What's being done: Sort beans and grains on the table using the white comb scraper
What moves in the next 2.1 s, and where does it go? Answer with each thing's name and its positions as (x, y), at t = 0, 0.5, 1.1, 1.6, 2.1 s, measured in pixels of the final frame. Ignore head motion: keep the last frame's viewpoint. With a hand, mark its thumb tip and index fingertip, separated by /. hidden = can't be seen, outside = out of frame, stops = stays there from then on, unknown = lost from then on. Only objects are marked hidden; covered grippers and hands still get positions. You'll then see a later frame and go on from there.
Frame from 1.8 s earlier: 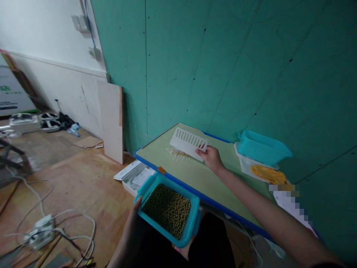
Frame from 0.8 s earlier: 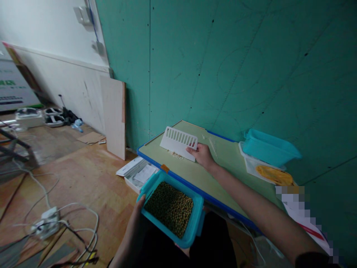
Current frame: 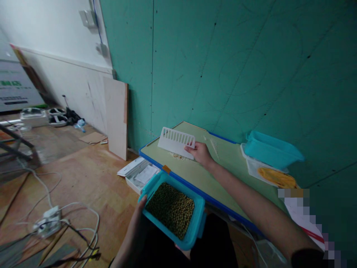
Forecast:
white slotted comb scraper: (177, 142) (176, 142) (176, 147) (180, 151) (179, 154)
loose pile of beans and grains: (178, 156) (177, 155) (176, 159) (177, 163) (177, 167)
right hand: (184, 147)/(184, 147) (183, 147)/(183, 147) (182, 152)/(184, 151) (188, 157)/(188, 156) (188, 161)/(187, 159)

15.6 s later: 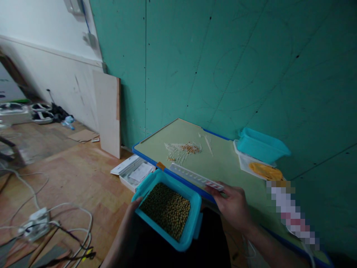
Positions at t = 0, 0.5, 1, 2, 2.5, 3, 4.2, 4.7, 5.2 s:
white slotted comb scraper: (196, 178) (199, 159) (184, 153) (183, 158) (180, 156) (178, 160) (203, 162) (193, 155) (172, 138)
teal container of green and yellow beans: (167, 209) (164, 206) (158, 204) (159, 204) (157, 201) (156, 198) hidden (162, 204) (162, 205)
left hand: (148, 193)/(152, 181) (140, 189)/(147, 183) (135, 192)/(140, 188) (134, 191)/(139, 189) unknown
right hand: (208, 186)/(203, 185) (207, 169)/(205, 168) (191, 161)/(191, 159) (191, 165)/(190, 163) (188, 163)/(187, 161) (186, 167)/(185, 164) (212, 172)/(209, 171) (201, 167)/(199, 171) (176, 149)/(176, 152)

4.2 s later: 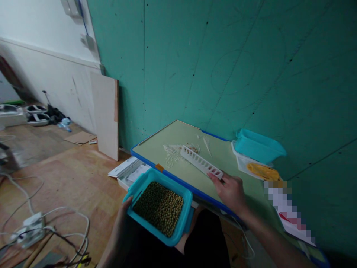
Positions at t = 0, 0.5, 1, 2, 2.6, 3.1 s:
white slotted comb scraper: (201, 163) (191, 157) (170, 140) (166, 143) (182, 137) (208, 164)
right hand: (211, 173)/(207, 172) (199, 169)/(197, 172) (175, 151)/(174, 154) (172, 149)/(176, 148) (187, 145)/(190, 146) (214, 174)/(214, 181)

